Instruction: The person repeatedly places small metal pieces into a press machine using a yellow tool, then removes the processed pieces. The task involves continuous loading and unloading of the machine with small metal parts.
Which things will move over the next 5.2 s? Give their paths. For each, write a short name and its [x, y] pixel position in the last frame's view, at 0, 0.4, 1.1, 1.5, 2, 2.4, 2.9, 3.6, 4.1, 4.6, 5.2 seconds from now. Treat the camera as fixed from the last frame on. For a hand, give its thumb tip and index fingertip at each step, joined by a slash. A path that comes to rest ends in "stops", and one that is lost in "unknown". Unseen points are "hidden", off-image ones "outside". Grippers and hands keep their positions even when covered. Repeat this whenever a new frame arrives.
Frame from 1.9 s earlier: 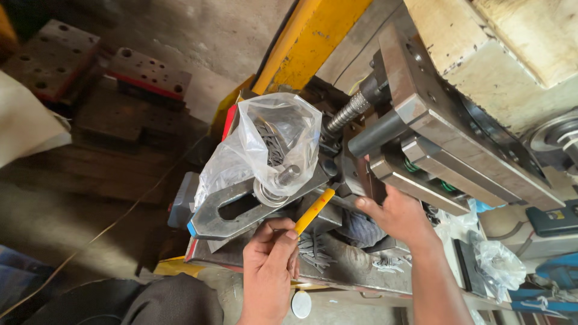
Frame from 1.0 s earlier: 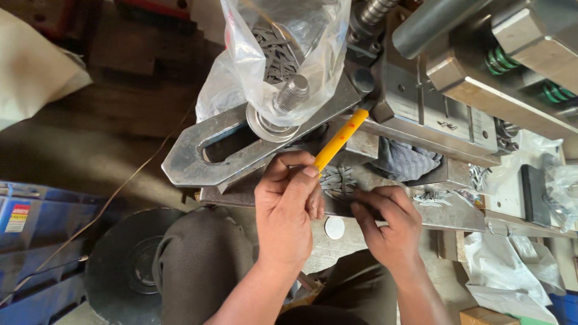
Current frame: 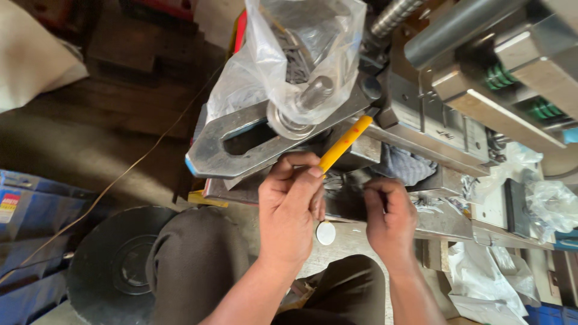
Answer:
small thin metal strip: hidden [384, 191] [383, 194] [374, 192] [396, 184] [448, 131] [421, 104] [426, 103] hidden hidden hidden
right hand: [370, 190]/[372, 187] [385, 198]/[385, 180] [397, 206]/[396, 201] [384, 203]/[388, 197] [403, 200]/[407, 193] [442, 159]/[450, 139] [413, 129]/[428, 109] [418, 133]/[438, 89] [402, 142]/[441, 98] [397, 138]/[425, 89] [396, 141]/[439, 92]

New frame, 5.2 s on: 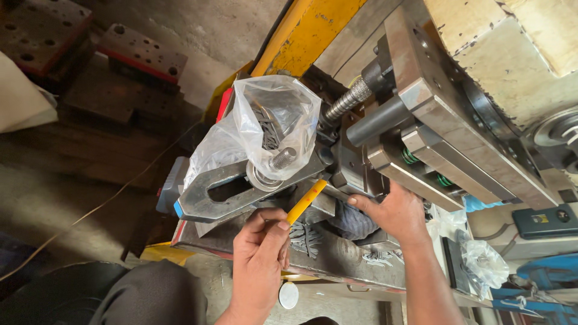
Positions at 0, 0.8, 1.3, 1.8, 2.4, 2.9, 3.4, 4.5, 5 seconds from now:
yellow flat tool with metal tip: [306, 201] [354, 190] [359, 185] [338, 174] [338, 169] [345, 174] [319, 189] hidden [326, 205]
left hand: [283, 227]/[287, 220] [334, 205]/[333, 204] [344, 191]/[348, 190] [324, 178]/[327, 176] [330, 160]/[330, 165] [332, 171]/[335, 170] [291, 206]/[292, 204] unknown
right hand: [350, 203]/[381, 163] [322, 258]/[326, 249] [315, 268]/[319, 255] [362, 230]/[395, 198] [356, 207]/[383, 182] [358, 205]/[384, 185] [388, 216]/[391, 209] unknown

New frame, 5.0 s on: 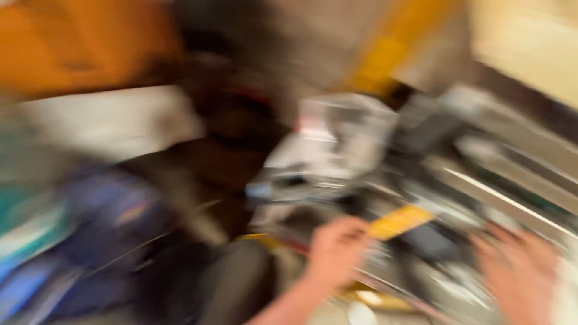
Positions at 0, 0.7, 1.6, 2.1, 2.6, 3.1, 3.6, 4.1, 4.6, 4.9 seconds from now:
yellow flat tool with metal tip: [397, 223] [378, 226] [383, 226] [383, 226] [384, 227] [386, 227] [394, 227] [392, 225] [380, 227] [379, 229]
left hand: [366, 239]/[367, 234] [348, 241]/[352, 240] [352, 241]/[355, 239] [353, 241]/[356, 239] [354, 243]/[357, 240] [357, 244]/[360, 241] [363, 243]/[367, 243] [361, 241]/[365, 240] [347, 243]/[349, 241] [344, 246]/[346, 242]
right hand: [487, 248]/[497, 234] [489, 251]/[496, 245] [485, 249]/[500, 237] [495, 250]/[505, 241] [490, 247]/[499, 239] [467, 255]/[511, 233] [464, 221]/[495, 199] [457, 229]/[507, 208] [452, 245]/[497, 216] [439, 310]/[463, 294]

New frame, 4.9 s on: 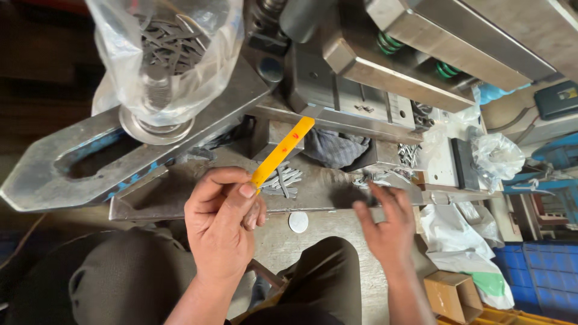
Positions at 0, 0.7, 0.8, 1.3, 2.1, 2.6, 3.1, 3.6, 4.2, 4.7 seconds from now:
yellow flat tool with metal tip: [282, 153] [276, 151] [275, 151] [276, 152] [279, 152] [280, 150] [288, 146] [296, 146] stops
small thin metal strip: hidden hidden hidden hidden [344, 207] hidden hidden hidden [352, 80] [354, 79]
left hand: [246, 189]/[247, 183] [242, 190]/[242, 182] [241, 191]/[240, 182] [242, 190]/[242, 182] [245, 189]/[245, 182] [250, 183]/[254, 181] [260, 179]/[263, 172] [268, 179]/[272, 173] [273, 180]/[277, 171] [274, 180]/[278, 171]
right hand: [356, 201]/[373, 180] [332, 211]/[356, 183] [332, 211]/[355, 183] [336, 215]/[361, 190] [353, 211]/[358, 206] [350, 201]/[356, 198] [383, 164]/[387, 153] [364, 97]/[381, 70] [367, 96]/[382, 69] [370, 97]/[395, 68]

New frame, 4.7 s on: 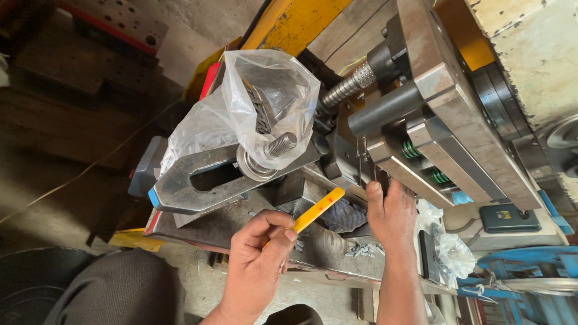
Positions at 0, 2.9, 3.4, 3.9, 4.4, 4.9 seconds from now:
yellow flat tool with metal tip: [317, 209] hidden hidden [302, 206] [260, 224] [339, 172]

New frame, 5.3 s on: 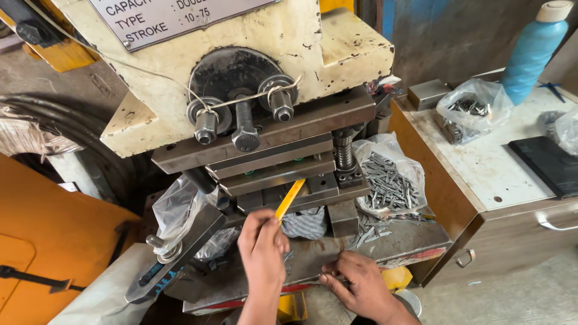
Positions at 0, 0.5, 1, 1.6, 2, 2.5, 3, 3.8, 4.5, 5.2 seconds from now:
yellow flat tool with metal tip: [289, 200] [263, 246] [271, 251] [269, 248] [268, 201] [275, 187] [297, 197] [276, 238] [268, 242] [270, 244]
small thin metal strip: hidden hidden hidden hidden [280, 259] [276, 240] hidden hidden hidden hidden
small thin metal strip: hidden hidden [337, 187] [378, 210] [377, 218] [371, 221] [373, 217] hidden hidden [330, 174]
left hand: [274, 222]/[274, 218] [247, 270]/[249, 265] [252, 275]/[254, 267] [251, 273]/[252, 266] [250, 223]/[251, 221] [264, 194]/[262, 192] [279, 215]/[279, 214] [262, 264]/[262, 262] [256, 268]/[258, 265] [254, 272]/[257, 270]
right hand: [323, 279]/[332, 273] [303, 210]/[317, 171] [356, 204]/[351, 198] [389, 218]/[390, 211] [389, 221]/[385, 215] [380, 224]/[379, 220] [383, 222]/[382, 216] [307, 197]/[325, 157] [322, 196]/[330, 162] [345, 181]/[338, 176]

